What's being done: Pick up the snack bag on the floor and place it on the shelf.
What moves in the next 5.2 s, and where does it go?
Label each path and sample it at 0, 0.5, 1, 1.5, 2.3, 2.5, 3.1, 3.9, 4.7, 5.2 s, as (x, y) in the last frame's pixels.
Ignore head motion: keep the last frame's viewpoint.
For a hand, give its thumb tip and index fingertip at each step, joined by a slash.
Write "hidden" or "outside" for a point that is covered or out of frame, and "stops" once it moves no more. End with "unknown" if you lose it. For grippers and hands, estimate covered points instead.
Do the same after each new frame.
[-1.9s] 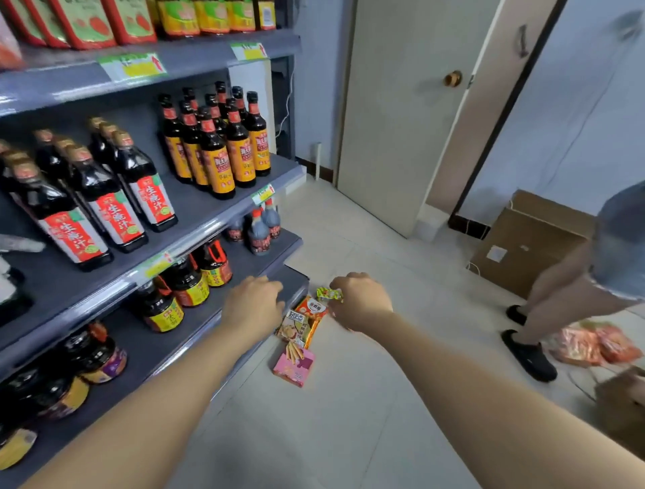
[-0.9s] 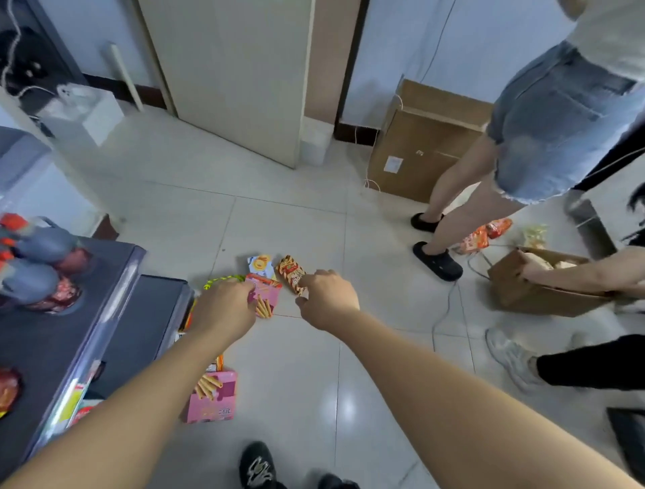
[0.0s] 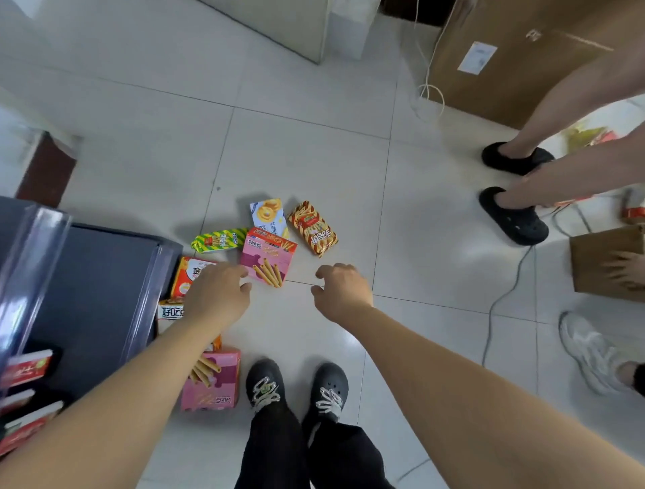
pink egg roll box: (267, 257) (267, 257) (271, 254) (239, 219) outside hidden hidden hidden hidden hidden
left hand: (247, 277)/(244, 269) (250, 265)/(248, 263) (249, 263)/(249, 248) (194, 234)/(202, 214) outside unknown
right hand: (315, 282)/(321, 274) (291, 273)/(296, 269) (289, 261)/(287, 255) (276, 210)/(280, 202) outside unknown

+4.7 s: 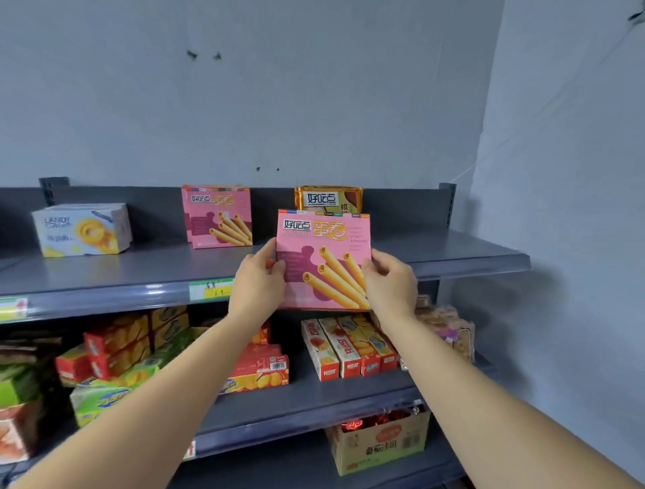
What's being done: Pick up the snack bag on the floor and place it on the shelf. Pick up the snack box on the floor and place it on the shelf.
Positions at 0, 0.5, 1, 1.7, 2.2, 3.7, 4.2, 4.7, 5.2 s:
pink egg roll box: (324, 260) (251, 222) (209, 220) (205, 220) (200, 217) hidden hidden hidden hidden
left hand: (279, 255)/(275, 231) (210, 223)/(213, 206) (169, 228)/(184, 214) (182, 233)/(185, 219) (203, 225)/(203, 205) outside unknown
right hand: (366, 255)/(365, 247) (286, 218)/(285, 211) (239, 219)/(241, 212) (224, 225)/(235, 214) (255, 240)/(266, 224) unknown

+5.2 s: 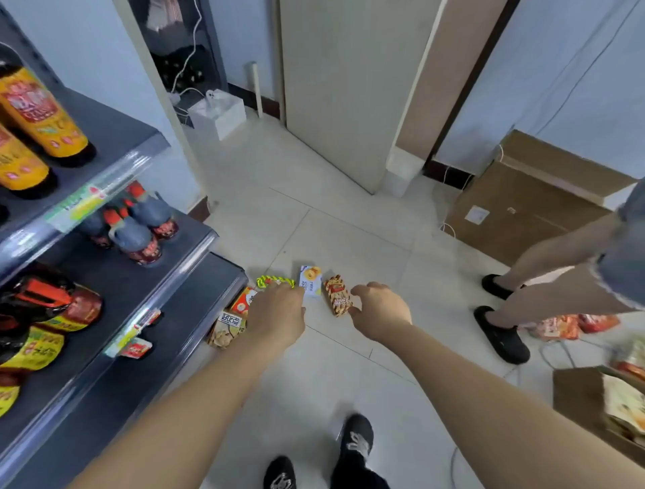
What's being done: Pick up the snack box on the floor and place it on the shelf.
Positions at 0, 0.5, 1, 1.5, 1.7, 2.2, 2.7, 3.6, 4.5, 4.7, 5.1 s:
red and yellow striped snack bag: (338, 294) (338, 294) (338, 294) (334, 295) (333, 297) (328, 301) (304, 265) (55, 347) hidden hidden hidden
left hand: (303, 302)/(298, 292) (334, 276)/(329, 272) (331, 298)/(327, 295) (331, 310)/(325, 306) (326, 310)/(318, 303) (318, 309)/(314, 306) (286, 276)/(286, 270) outside/(0, 398) unknown
right hand: (351, 303)/(353, 287) (368, 278)/(368, 271) (351, 297)/(352, 294) (335, 305)/(340, 301) (338, 297)/(342, 292) (342, 293)/(343, 296) (324, 254)/(323, 264) (89, 287)/(88, 284) unknown

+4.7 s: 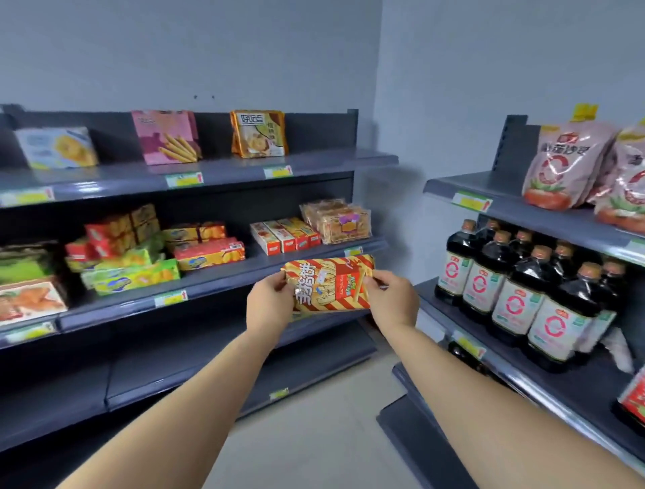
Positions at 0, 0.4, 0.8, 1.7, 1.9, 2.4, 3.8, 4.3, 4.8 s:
red and yellow striped snack bag: (329, 284) (254, 251) (158, 232) outside outside outside outside outside outside
left hand: (289, 278)/(281, 268) (212, 250)/(202, 241) (103, 230)/(91, 223) outside outside outside outside outside outside
right hand: (369, 273)/(370, 270) (290, 232)/(294, 228) (196, 210)/(201, 207) outside outside outside outside outside outside

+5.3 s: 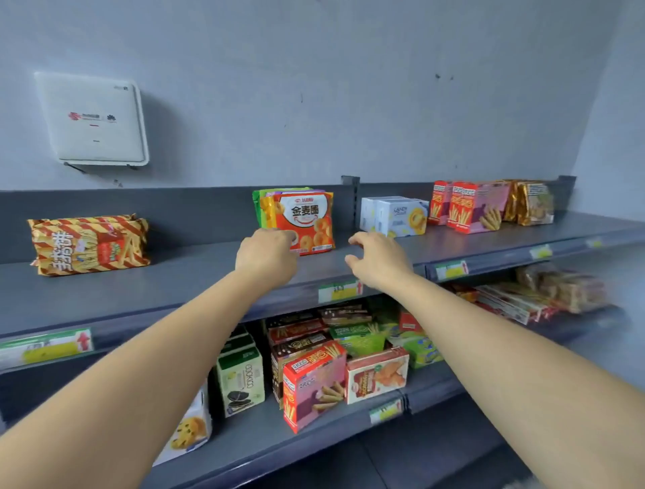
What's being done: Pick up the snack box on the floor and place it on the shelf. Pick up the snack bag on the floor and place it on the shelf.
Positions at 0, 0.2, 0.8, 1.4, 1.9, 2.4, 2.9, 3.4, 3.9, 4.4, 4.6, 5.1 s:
left hand: (290, 249)/(289, 240) (381, 278)/(374, 265) outside/(635, 374) outside outside outside outside outside outside outside outside outside
right hand: (346, 253)/(350, 237) (437, 288)/(438, 270) outside outside unknown

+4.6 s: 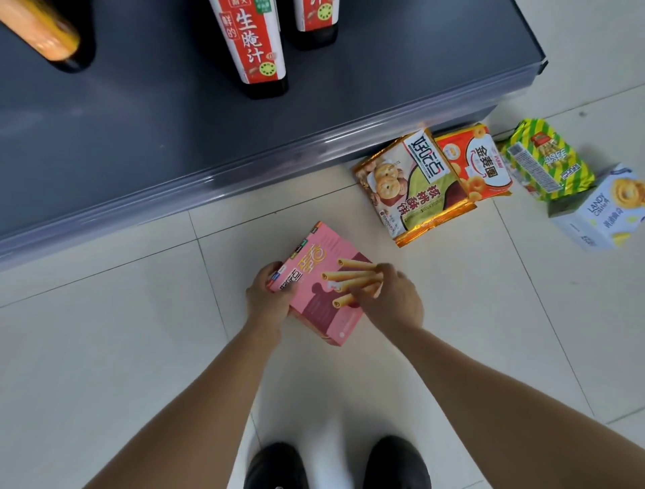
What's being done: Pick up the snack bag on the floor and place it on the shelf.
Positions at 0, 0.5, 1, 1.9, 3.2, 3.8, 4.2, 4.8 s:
pink egg roll box: (326, 283) (286, 322) hidden hidden hidden hidden hidden hidden
left hand: (300, 283)/(289, 262) (203, 297)/(179, 304) unknown
right hand: (353, 284)/(375, 265) (343, 269)/(317, 259) unknown

